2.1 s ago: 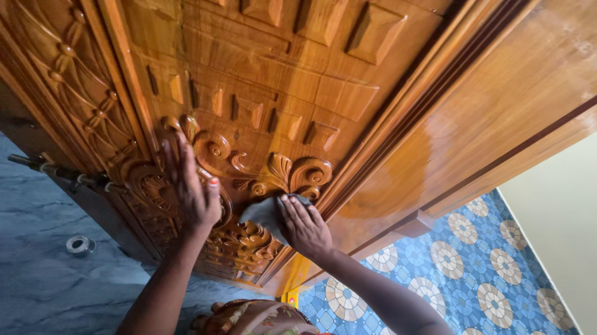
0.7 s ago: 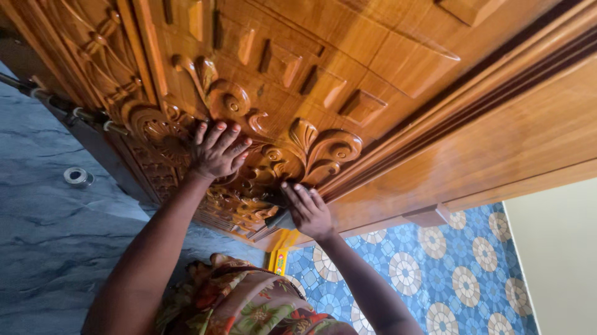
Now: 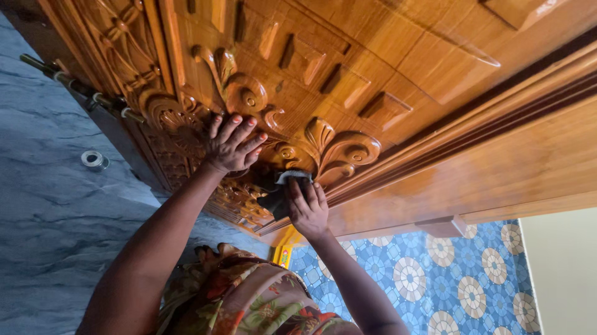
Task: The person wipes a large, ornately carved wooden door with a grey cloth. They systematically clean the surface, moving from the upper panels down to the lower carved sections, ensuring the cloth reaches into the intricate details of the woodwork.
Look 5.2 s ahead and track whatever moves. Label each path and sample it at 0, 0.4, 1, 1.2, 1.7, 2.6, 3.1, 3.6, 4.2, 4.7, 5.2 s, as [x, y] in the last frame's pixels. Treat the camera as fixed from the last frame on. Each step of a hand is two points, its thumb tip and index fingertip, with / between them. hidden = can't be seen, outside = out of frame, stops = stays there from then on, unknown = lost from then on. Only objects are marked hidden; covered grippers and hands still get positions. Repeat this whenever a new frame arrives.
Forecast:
grey cloth: [282, 194] [273, 193] [264, 194] [264, 191] [267, 188] [263, 194] [265, 179] [267, 200] [277, 190] [261, 192] [285, 195]
left hand: [259, 149]/[266, 132] [259, 150]/[266, 132] [258, 152]/[266, 134] [258, 151]/[265, 133] [257, 148]/[264, 131] [255, 148]/[262, 131] [256, 149]/[263, 133] [254, 151]/[261, 134] [253, 151]/[260, 134] [252, 154]/[259, 138] [252, 159]/[256, 140]
right hand: [292, 201]/[288, 184] [280, 201]/[277, 183] [271, 203]/[271, 181] [271, 202]/[270, 181] [268, 199]/[263, 186] [280, 197]/[273, 182] [295, 179]/[292, 167] [280, 204]/[275, 190] [300, 187]/[294, 174] [281, 202]/[277, 189] [304, 197]/[301, 191]

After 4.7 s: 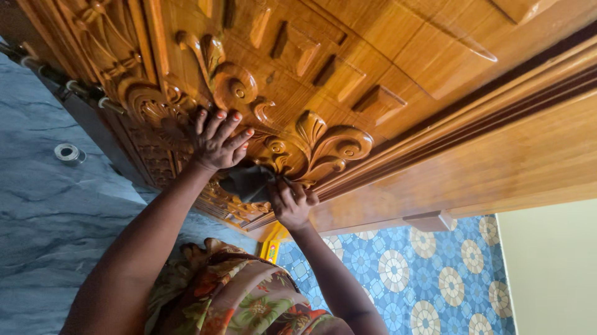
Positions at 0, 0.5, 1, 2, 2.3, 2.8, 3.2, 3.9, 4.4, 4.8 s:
grey cloth: [254, 183] [279, 187] [288, 190] [291, 198] [294, 194] [280, 199] [281, 201] [274, 195] [300, 205] [300, 238]
left hand: [244, 144]/[252, 128] [244, 150]/[249, 130] [244, 148]/[246, 128] [243, 150]/[247, 131] [244, 151]/[248, 132] [245, 149]/[247, 130] [241, 154]/[241, 136] [240, 152]/[237, 133] [242, 160]/[238, 137] [299, 229]/[297, 221]
right hand: [274, 194]/[270, 181] [298, 189]/[295, 183] [301, 192]/[303, 190] [300, 199]/[301, 199] [302, 194]/[303, 191] [288, 206]/[288, 199] [294, 205]/[291, 200] [284, 198]/[285, 189] [318, 210]/[319, 201] [309, 241]/[316, 217]

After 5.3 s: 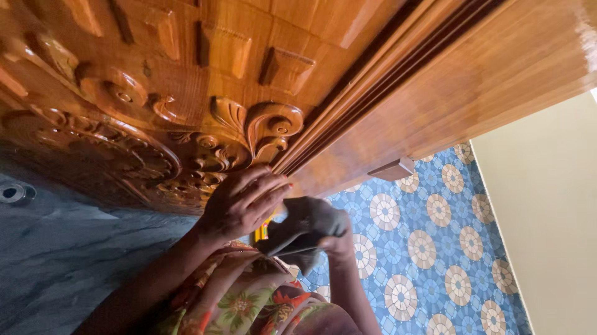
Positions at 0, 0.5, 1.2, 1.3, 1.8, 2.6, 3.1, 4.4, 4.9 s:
grey cloth: [303, 228] [316, 164] [277, 184] [271, 189] [392, 158] [285, 175] [377, 114] [392, 86] [484, 107]
left hand: [280, 203]/[288, 187] [283, 163]/[286, 142] [278, 168]/[286, 144] [280, 169]/[287, 142] [280, 170]/[284, 140] [297, 141]/[297, 107] [285, 154]/[276, 127] [291, 146]/[295, 127] [283, 143]/[290, 126]
right hand: [322, 243]/[313, 215] [306, 190]/[315, 167] [278, 185]/[285, 167] [274, 194]/[281, 178] [371, 153]/[432, 140] [264, 175]/[275, 163] [348, 96]/[401, 72] [333, 67]/[413, 23] [500, 73]/outside

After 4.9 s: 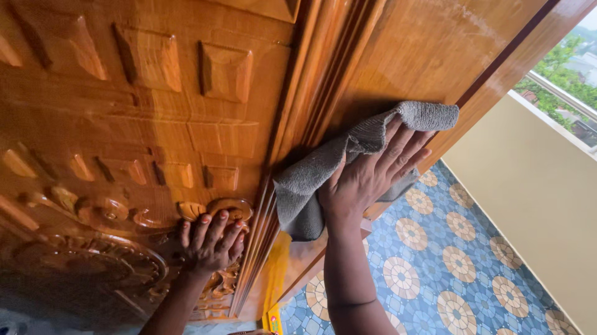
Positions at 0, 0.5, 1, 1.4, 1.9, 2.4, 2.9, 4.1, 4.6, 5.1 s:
grey cloth: [350, 163] [303, 232] [291, 229] [276, 223] [257, 216] [290, 150] [271, 200] [226, 254] [244, 252] [240, 260]
left hand: [242, 236]/[238, 221] [318, 316]/[314, 287] [308, 262]/[275, 221] [276, 235]/[255, 205] [264, 224]/[247, 198] [266, 182]/[259, 128] [259, 226]/[248, 196] [216, 270]/[216, 249] [235, 274]/[218, 249] [232, 284]/[206, 259]
right hand: [345, 141]/[401, 116] [295, 227]/[331, 207] [297, 235]/[316, 203] [291, 244]/[313, 211] [271, 237]/[288, 208] [278, 150]/[335, 121] [268, 213]/[316, 180] [224, 259]/[260, 237] [242, 265]/[276, 230] [233, 278]/[245, 247]

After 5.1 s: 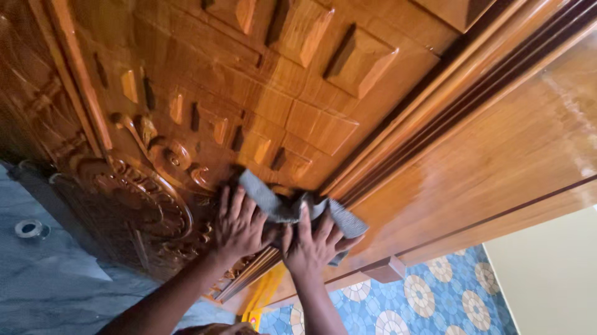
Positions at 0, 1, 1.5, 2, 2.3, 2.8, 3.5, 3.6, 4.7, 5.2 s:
grey cloth: [294, 212] [290, 199] [271, 228] [316, 200] [305, 219] [285, 229] [302, 212] [298, 211] [277, 227] [282, 217]
left hand: [279, 228]/[266, 201] [279, 212]/[272, 190] [262, 241]/[251, 225] [311, 216]/[302, 185] [297, 230]/[287, 201] [284, 243]/[279, 216] [295, 223]/[275, 188] [285, 222]/[257, 179] [266, 234]/[261, 208] [286, 224]/[289, 201]
right hand: [286, 223]/[306, 203] [278, 209]/[298, 187] [263, 244]/[278, 225] [318, 214]/[343, 191] [310, 223]/[335, 205] [287, 239]/[304, 224] [307, 234]/[329, 211] [303, 231]/[327, 207] [271, 245]/[287, 225] [278, 246]/[295, 227]

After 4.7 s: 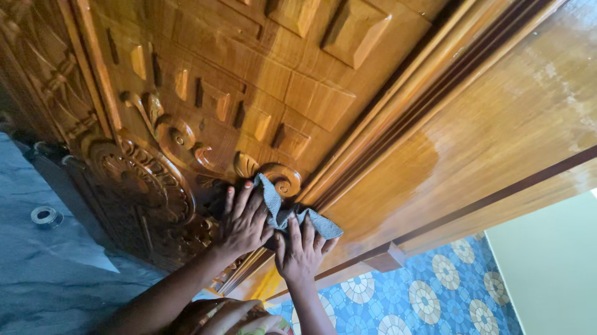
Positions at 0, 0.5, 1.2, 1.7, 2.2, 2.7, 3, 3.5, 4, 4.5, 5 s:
grey cloth: [284, 217] [289, 207] [301, 200] [264, 206] [270, 213] [304, 193] [297, 198] [280, 217] [303, 199] [278, 190] [261, 192]
left hand: [273, 224]/[268, 198] [293, 214]/[297, 191] [287, 206]/[267, 163] [259, 214]/[232, 191] [264, 227]/[256, 206] [291, 216]/[275, 193] [285, 219]/[273, 187] [280, 228]/[263, 193] [305, 213]/[293, 171] [272, 203]/[239, 159] [261, 200]/[222, 165]
right hand: [278, 234]/[294, 215] [284, 236]/[302, 217] [303, 223]/[326, 201] [269, 218]/[282, 201] [263, 224]/[279, 207] [297, 206]/[314, 186] [291, 209]/[310, 192] [283, 234]/[311, 221] [301, 226]/[328, 199] [274, 211]/[293, 189] [264, 213]/[283, 192]

